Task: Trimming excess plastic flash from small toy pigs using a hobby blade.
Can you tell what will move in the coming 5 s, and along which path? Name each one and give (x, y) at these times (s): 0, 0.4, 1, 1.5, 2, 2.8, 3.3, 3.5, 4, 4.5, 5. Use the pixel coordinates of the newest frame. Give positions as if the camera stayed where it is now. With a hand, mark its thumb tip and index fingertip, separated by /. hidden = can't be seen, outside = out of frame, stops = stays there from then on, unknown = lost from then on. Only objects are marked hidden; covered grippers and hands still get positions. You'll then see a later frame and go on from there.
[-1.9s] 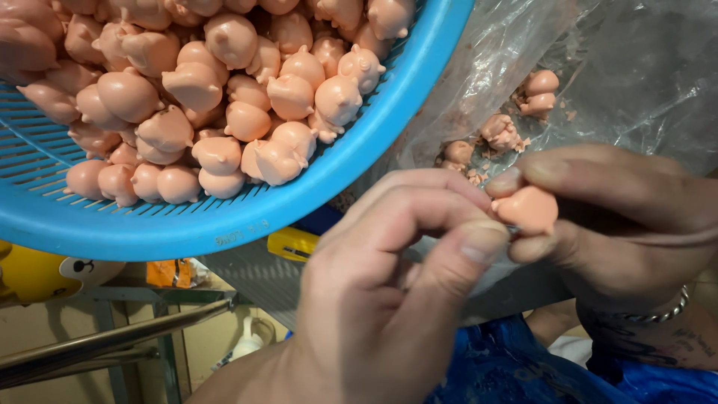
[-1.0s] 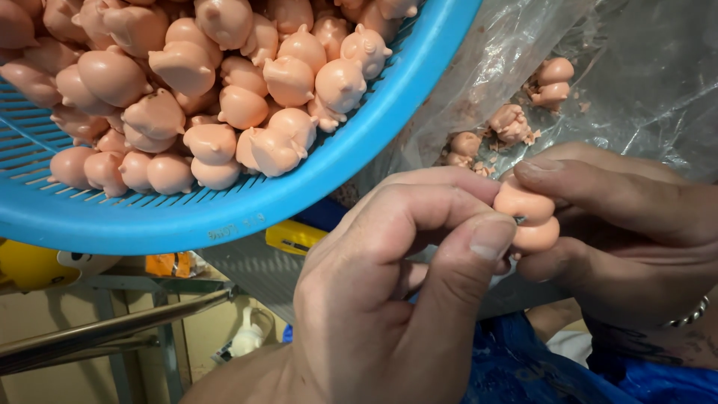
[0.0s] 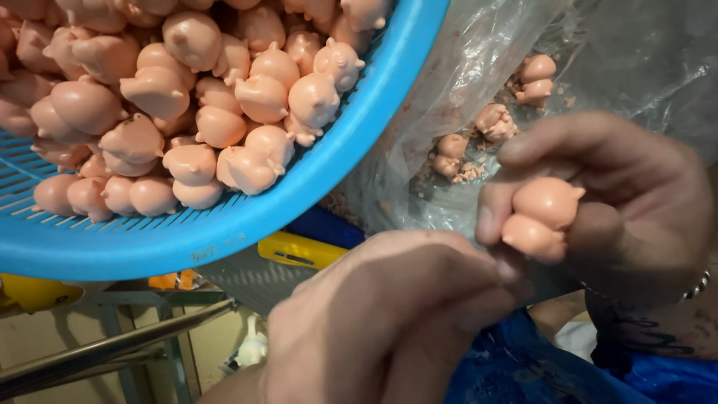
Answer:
small pink toy pig: (542, 219) (538, 198) (541, 210) (535, 208) (541, 209) (533, 217) (530, 221) (534, 221) (535, 233) (530, 227) (529, 226)
silver hobby knife with pointed blade: (488, 251) (493, 257) (507, 255) (515, 251) (529, 253) (529, 254) (522, 250) (509, 250) (523, 237) (521, 222) (523, 222)
left hand: (496, 281)/(482, 261) (524, 262)/(523, 246) (523, 272)/(531, 259) (526, 271)/(539, 255) (537, 270)/(549, 258) (526, 263)/(537, 251) (524, 256)/(534, 240) (521, 262)/(535, 252) (497, 254)/(504, 242) (491, 255)/(498, 244) (498, 253)/(503, 239)
right hand: (548, 233)/(515, 150) (599, 207)/(514, 137) (597, 224)/(527, 154) (586, 220)/(524, 155) (599, 218)/(520, 158) (580, 232)/(522, 164) (574, 233)/(515, 170) (589, 225)/(511, 177) (587, 224)/(502, 192) (575, 224)/(510, 184) (573, 220)/(511, 184)

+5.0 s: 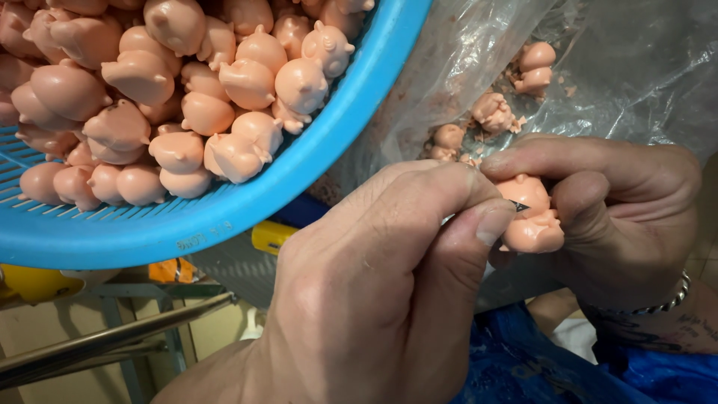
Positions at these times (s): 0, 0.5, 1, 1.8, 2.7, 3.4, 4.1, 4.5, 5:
small pink toy pig: (528, 214) (527, 215) (527, 216) (532, 218) (524, 215) (505, 184) (509, 197) (507, 203) (516, 214)
silver hobby knife with pointed blade: (518, 206) (522, 210) (522, 215) (522, 214) (524, 238) (461, 240) (485, 215) (437, 222) (440, 234)
left hand: (492, 239)/(496, 224) (497, 241)/(494, 222) (512, 232)/(510, 212) (496, 236)/(488, 212) (478, 236)/(471, 216) (449, 242)/(441, 222) (477, 236)/(466, 217) (492, 226)/(481, 219) (485, 252)/(494, 242)
right hand: (574, 207)/(510, 172) (571, 206)/(503, 172) (564, 200)/(498, 173) (574, 203)/(501, 178) (568, 202)/(506, 173) (529, 255)/(490, 127) (514, 239)/(523, 155) (499, 229)/(504, 178) (511, 245)/(522, 187)

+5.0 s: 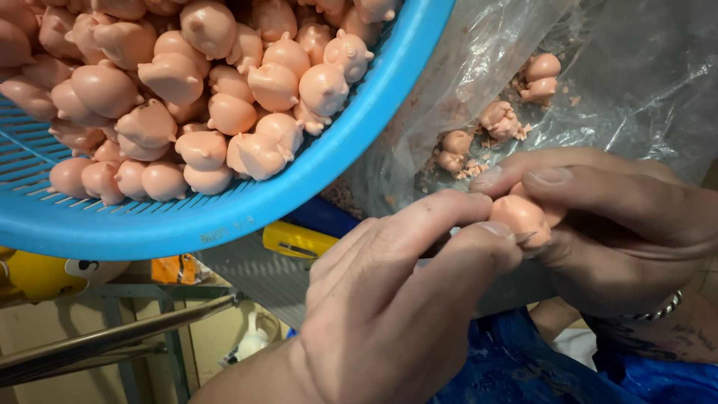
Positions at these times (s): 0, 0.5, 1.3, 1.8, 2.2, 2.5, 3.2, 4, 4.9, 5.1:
small pink toy pig: (524, 217) (523, 218) (539, 216) (528, 218) (520, 219) (523, 217) (523, 219) (520, 218) (518, 222) (516, 223)
silver hobby knife with pointed blade: (455, 231) (480, 229) (523, 226) (524, 219) (522, 224) (535, 238) (522, 230) (519, 234) (527, 246) (510, 236)
left hand: (498, 249)/(508, 239) (485, 273)/(487, 261) (503, 236)/(497, 223) (494, 234)/(496, 226) (496, 238)/(499, 239) (511, 246)/(504, 246) (496, 242)/(499, 243) (490, 247)/(498, 246) (503, 255)/(504, 259) (479, 247)/(487, 245)
right hand: (519, 247)/(530, 191) (529, 277)/(541, 211) (546, 245)/(556, 187) (538, 245)/(537, 193) (522, 243)/(525, 191) (534, 245)/(525, 191) (532, 251)/(520, 188) stops

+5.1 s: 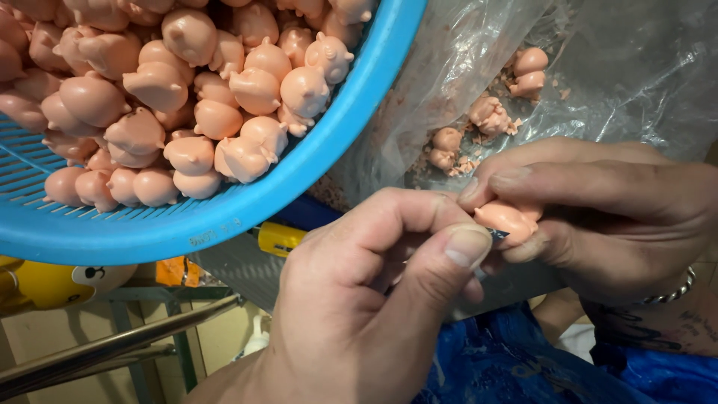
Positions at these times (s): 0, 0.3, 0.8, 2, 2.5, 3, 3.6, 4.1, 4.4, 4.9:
small pink toy pig: (508, 220) (508, 203) (531, 188) (541, 204) (536, 206) (538, 206) (532, 203) (537, 201) (534, 200) (536, 207)
silver hobby knife with pointed blade: (497, 235) (488, 227) (484, 222) (534, 224) (524, 222) (530, 224) (540, 238) (510, 209) (501, 204) (509, 210)
left hand: (466, 247)/(476, 244) (457, 245)/(470, 219) (450, 240)/(477, 217) (503, 241)/(501, 234) (498, 233)/(496, 227) (505, 239)/(503, 232) (513, 258)/(512, 249) (484, 227)/(485, 202) (479, 225)/(475, 208) (482, 230)/(483, 220)
right hand: (525, 250)/(509, 187) (528, 234)/(540, 206) (570, 201)/(560, 128) (539, 237)/(552, 182) (532, 232)/(549, 179) (531, 240)/(547, 184) (529, 234)/(535, 180) (531, 251)/(552, 146) (528, 266)/(545, 159) (531, 258)/(550, 176)

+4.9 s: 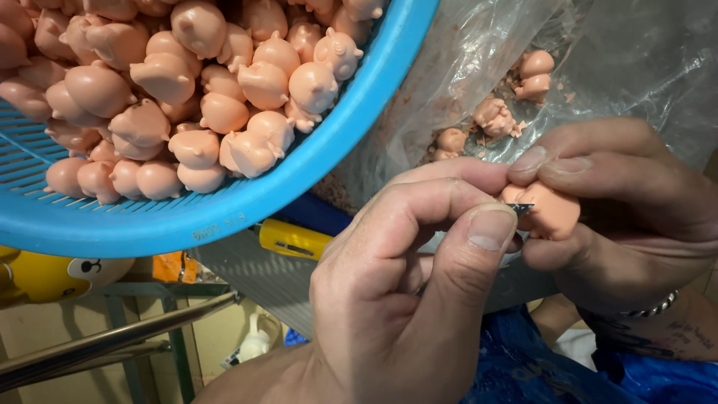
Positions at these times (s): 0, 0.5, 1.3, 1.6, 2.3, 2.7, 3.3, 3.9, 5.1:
silver hobby knife with pointed blade: (521, 209) (521, 209) (529, 217) (531, 221) (526, 217) (529, 226) (528, 228) (541, 238) (541, 233)
left hand: (494, 229)/(494, 219) (499, 230)/(495, 215) (507, 230)/(498, 215) (511, 234)/(502, 214) (506, 230)/(494, 214) (506, 238)/(502, 227) (507, 241)/(505, 234) (520, 251)/(520, 241) (520, 247)/(516, 236)
right hand: (537, 260)/(558, 179) (537, 263)/(565, 180) (534, 266)/(561, 190) (528, 268)/(552, 190) (524, 265)/(547, 190) (532, 265)/(555, 189) (528, 269)/(567, 199) (537, 268)/(552, 195) (541, 258)/(548, 194)

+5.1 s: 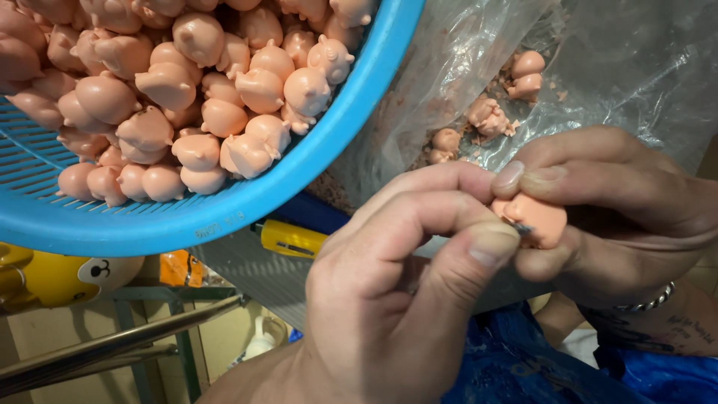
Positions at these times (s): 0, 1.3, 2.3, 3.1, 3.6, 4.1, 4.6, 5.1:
small pink toy pig: (532, 219) (524, 215) (522, 216) (518, 218) (529, 215) (519, 210) (497, 146) (469, 207)
silver hobby knife with pointed blade: (522, 228) (526, 232) (516, 230) (525, 236) (499, 234) (481, 230) (384, 242) (391, 274)
left hand: (501, 242)/(499, 232) (508, 244)/(495, 227) (501, 243)/(490, 226) (506, 248)/(495, 229) (472, 248)/(479, 238) (455, 246)/(466, 231) (364, 253)/(381, 240) (365, 290)/(386, 270)
right hand: (532, 254)/(537, 191) (522, 259)/(528, 187) (515, 260)/(527, 187) (518, 256)/(524, 189) (532, 260)/(536, 178) (555, 219)/(524, 188) (580, 146)/(556, 114) outside

